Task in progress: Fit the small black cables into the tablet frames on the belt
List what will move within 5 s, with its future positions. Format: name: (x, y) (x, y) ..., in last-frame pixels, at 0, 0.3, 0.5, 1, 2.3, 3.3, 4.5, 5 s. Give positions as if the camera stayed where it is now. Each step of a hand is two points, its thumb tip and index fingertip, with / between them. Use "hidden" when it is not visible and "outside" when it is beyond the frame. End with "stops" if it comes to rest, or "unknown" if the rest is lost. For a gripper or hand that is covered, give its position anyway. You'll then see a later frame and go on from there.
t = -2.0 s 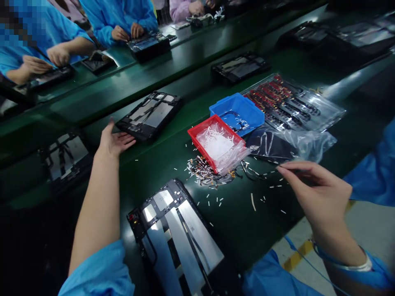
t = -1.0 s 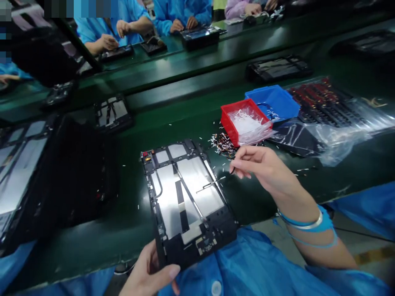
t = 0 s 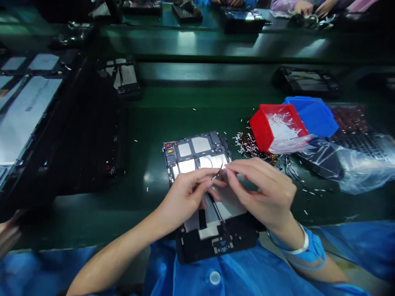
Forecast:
black tablet frame with silver panels: (207, 197) (207, 197) (207, 197) (207, 197) (207, 197) (207, 197) (197, 186) (185, 82)
small black cable: (218, 172) (212, 174) (213, 175) (216, 173) (193, 182) (191, 173) (152, 163) (157, 74)
left hand: (218, 178)/(225, 174) (215, 178)/(218, 162) (215, 182)/(220, 159) (219, 186)/(215, 151) (167, 211)/(174, 197) (181, 217)/(184, 192) (169, 226)/(168, 192) (174, 89)/(180, 81)
right hand: (230, 174)/(223, 176) (217, 181)/(210, 183) (224, 177)/(216, 180) (221, 172)/(214, 174) (180, 175)/(183, 178) (180, 162)/(181, 166) (234, 191)/(226, 169) (316, 180)/(309, 179)

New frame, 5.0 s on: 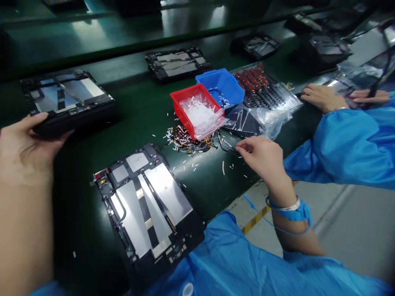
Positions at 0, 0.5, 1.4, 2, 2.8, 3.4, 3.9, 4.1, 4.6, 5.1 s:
black tablet frame with silver panels: (68, 99) (9, 98) stops
black tablet frame with silver panels: (178, 62) (178, 62) (178, 62) (178, 62) (178, 62) (178, 62) (152, 64) (150, 70) (117, 231) (146, 207)
small black cable: (38, 95) (27, 93) (27, 93) (27, 93) (27, 93) hidden hidden hidden hidden hidden
small black cable: (228, 146) (220, 141) (162, 177) (161, 165) (153, 156) (199, 128) (201, 127) (202, 126) (189, 142) (77, 261)
right hand: (240, 148)/(236, 149) (229, 145)/(228, 148) (168, 176)/(163, 182) (164, 160)/(161, 167) (190, 121)/(180, 124) (201, 114)/(192, 122) (209, 112)/(199, 120) (205, 114)/(203, 121) (185, 130)/(192, 130) (68, 268)/(96, 237)

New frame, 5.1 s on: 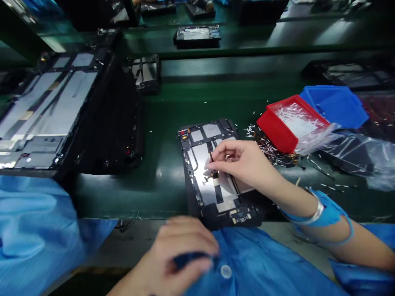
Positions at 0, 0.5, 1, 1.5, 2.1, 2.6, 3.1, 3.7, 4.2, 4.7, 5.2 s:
black tablet frame with silver panels: (217, 174) (217, 174) (217, 174) (217, 174) (217, 174) (217, 174) (217, 174) (217, 174) (208, 156) (208, 76) (206, 68)
small black cable: (210, 167) (190, 163) (191, 166) (193, 165) (195, 161) (195, 156) (193, 155) (194, 161) (189, 134) (194, 69) (188, 65)
red bin of white strips: (293, 123) (293, 123) (293, 123) (293, 123) (293, 123) (293, 123) (293, 123) (293, 123) (293, 123) (296, 107) (293, 103)
left hand: (214, 259)/(232, 252) (188, 195)/(190, 177) (190, 193)/(191, 176) (190, 191)/(191, 176) (196, 190)/(196, 172) (198, 191)/(198, 174) (197, 192)/(199, 174) (185, 179)/(185, 159) (190, 178)/(174, 151) (201, 85)/(188, 70) (198, 76)/(190, 62)
right hand: (202, 169)/(214, 163) (192, 165)/(195, 165) (192, 166)/(195, 167) (194, 161)/(196, 163) (197, 157)/(199, 158) (201, 156)/(199, 158) (201, 152)/(199, 156) (247, 156)/(253, 152) (267, 161)/(256, 147) (286, 115)/(283, 122) (359, 119)/(348, 124)

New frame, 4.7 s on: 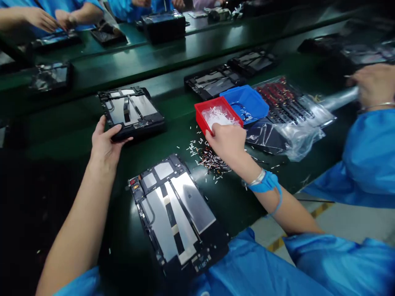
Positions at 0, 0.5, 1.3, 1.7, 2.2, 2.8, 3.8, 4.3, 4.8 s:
black tablet frame with silver panels: (131, 111) (44, 165) stops
black tablet frame with silver panels: (215, 82) (215, 82) (215, 82) (215, 82) (215, 82) (215, 82) (215, 82) (184, 85) (143, 89)
small black cable: hidden hidden (264, 162) (211, 184) (198, 176) (191, 179) (205, 150) (206, 162) (233, 137)
left hand: (124, 124)/(105, 112) (119, 115)/(103, 103) (218, 223)/(222, 217) (209, 196)/(211, 182) (195, 183)/(204, 178) (192, 179)/(193, 181) (170, 113)/(164, 108) (163, 81)/(161, 85) (105, 130)/(94, 133)
right hand: (209, 131)/(212, 135) (251, 127)/(249, 130) (289, 170)/(284, 175) (210, 184)/(215, 184) (201, 174)/(195, 179) (193, 179)/(188, 183) (209, 147)/(201, 149) (219, 147)/(211, 155) (236, 132)/(235, 135)

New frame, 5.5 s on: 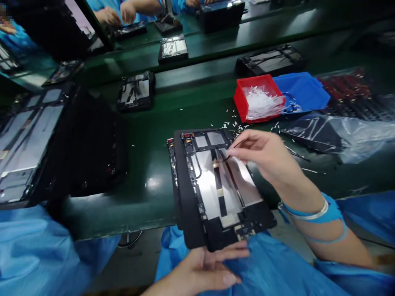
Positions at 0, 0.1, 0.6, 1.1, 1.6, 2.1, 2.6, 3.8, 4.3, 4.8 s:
black tablet frame with silver panels: (223, 185) (224, 182) (224, 182) (224, 182) (224, 182) (224, 182) (224, 182) (204, 184) (177, 120) (162, 85)
small black cable: (223, 159) (211, 176) (216, 182) (218, 184) (216, 184) (214, 179) (207, 177) (174, 175) (162, 129) (150, 83)
left hand: (232, 274)/(240, 247) (232, 292)/(248, 256) (187, 209)/(193, 191) (193, 208)/(195, 188) (195, 204)/(195, 188) (201, 205)/(203, 183) (201, 205)/(204, 184) (178, 211)/(177, 182) unknown
right hand: (225, 152)/(234, 150) (206, 168)/(214, 166) (198, 175)/(202, 177) (198, 172)/(202, 174) (199, 168)/(202, 170) (201, 160)/(203, 161) (202, 160)/(203, 163) (238, 169)/(231, 164) (300, 162)/(290, 160) (314, 171)/(310, 174)

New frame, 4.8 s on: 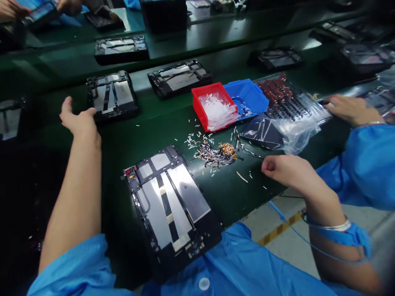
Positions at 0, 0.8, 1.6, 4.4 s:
black tablet frame with silver panels: (181, 77) (181, 77) (181, 77) (170, 220)
small black cable: (262, 170) (171, 162) (173, 165) (209, 134)
left hand: (98, 107)/(77, 87) (175, 162)/(178, 166) (175, 169)/(176, 142) outside/(150, 248)
right hand: (270, 170)/(267, 174) (173, 161)/(169, 165) (174, 166)/(171, 169) (210, 132)/(213, 127)

